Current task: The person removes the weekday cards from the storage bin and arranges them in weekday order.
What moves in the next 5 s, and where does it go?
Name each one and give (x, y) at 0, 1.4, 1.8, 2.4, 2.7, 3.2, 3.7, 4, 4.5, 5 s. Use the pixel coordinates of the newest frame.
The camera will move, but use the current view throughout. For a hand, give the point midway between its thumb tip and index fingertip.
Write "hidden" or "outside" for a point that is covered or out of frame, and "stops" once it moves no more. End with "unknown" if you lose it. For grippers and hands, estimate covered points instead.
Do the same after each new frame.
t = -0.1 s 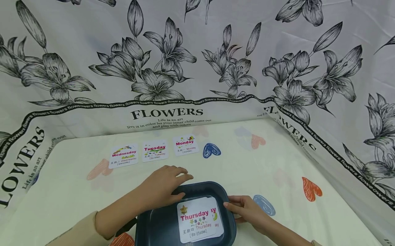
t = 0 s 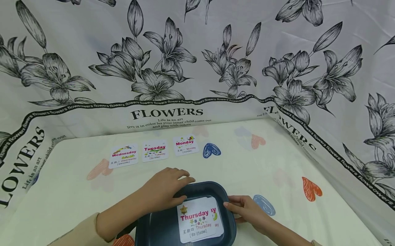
Thursday card: (196, 219) (196, 219) (200, 220) (201, 221) (201, 221) (199, 215) (198, 194) (196, 183) (197, 169) (193, 165)
left hand: (186, 191) (197, 226) (199, 226) (200, 228) (201, 227) (200, 220) (197, 196) (194, 186) (194, 170) (192, 166)

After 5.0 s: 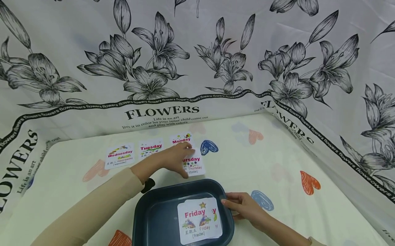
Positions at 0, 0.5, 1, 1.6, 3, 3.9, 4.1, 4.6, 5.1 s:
left hand: (188, 165) (190, 166) (189, 167) (188, 163) (194, 199) (197, 221) (198, 224) (198, 227) (196, 220)

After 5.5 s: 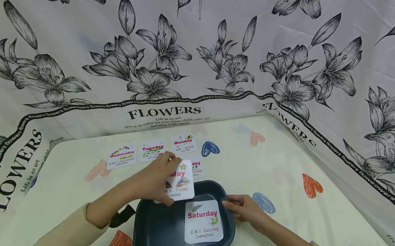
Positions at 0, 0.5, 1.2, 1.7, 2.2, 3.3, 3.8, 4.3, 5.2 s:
Friday card: (175, 182) (154, 168) (153, 173) stops
Saturday card: (203, 221) (203, 221) (203, 221) (203, 221) (203, 221) (203, 221) (204, 222) (202, 223) (129, 176)
left hand: (174, 183) (152, 168) (154, 173) (174, 171) (191, 194) (206, 225) (208, 225) (208, 224) (132, 177)

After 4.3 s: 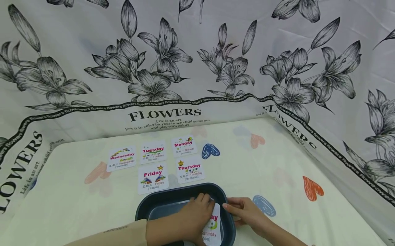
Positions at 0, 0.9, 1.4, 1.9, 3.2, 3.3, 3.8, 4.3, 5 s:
Saturday card: (202, 226) (129, 178) (120, 184) (119, 185) (118, 191) stops
left hand: (208, 227) (132, 179) (121, 186) (122, 186) (205, 226) (205, 227) (209, 227) (209, 228) (209, 233)

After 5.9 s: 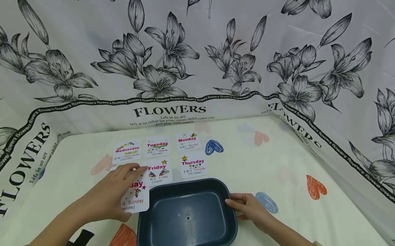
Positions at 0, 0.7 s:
Sunday card: (130, 192) (123, 218)
left hand: (135, 194) (129, 219)

